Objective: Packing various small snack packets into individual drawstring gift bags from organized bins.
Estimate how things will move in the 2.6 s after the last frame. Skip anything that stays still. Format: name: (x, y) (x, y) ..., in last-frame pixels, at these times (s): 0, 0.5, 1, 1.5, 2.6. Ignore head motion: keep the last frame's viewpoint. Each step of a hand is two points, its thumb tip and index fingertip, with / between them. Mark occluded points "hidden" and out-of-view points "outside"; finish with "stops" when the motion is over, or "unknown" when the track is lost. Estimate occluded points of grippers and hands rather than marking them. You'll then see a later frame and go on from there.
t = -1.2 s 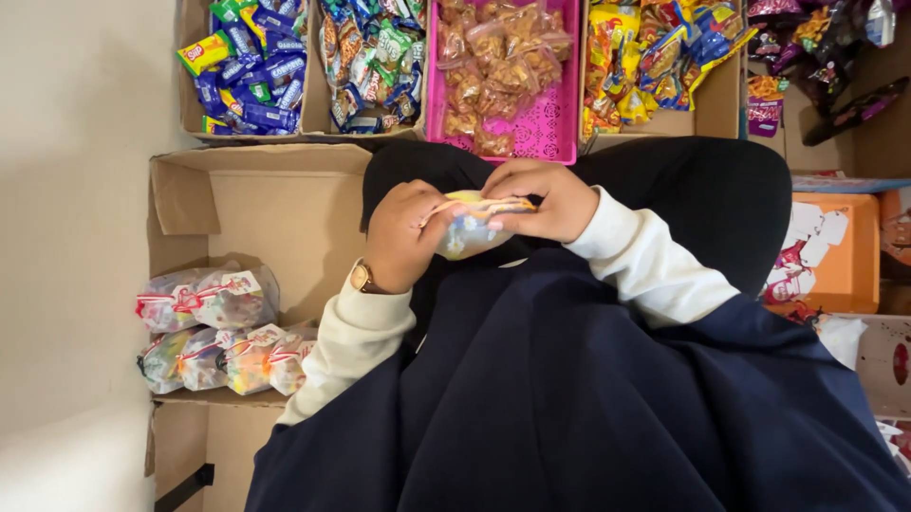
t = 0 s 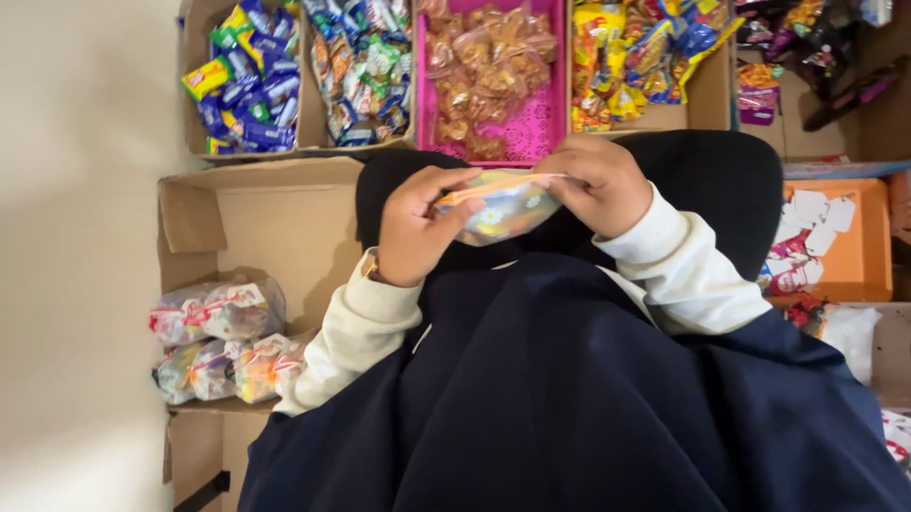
translucent snack-filled gift bag with orange drawstring: (501, 208) (651, 196) (778, 229) (758, 219) (741, 208)
left hand: (476, 197)/(476, 186) (612, 183)/(625, 166) (736, 204)/(749, 198) (730, 194)/(737, 191) (723, 184)/(727, 183)
right hand: (538, 181)/(533, 176) (848, 164)/(852, 165) (796, 268)/(792, 271) (738, 258)/(738, 259) (834, 243)/(840, 193)

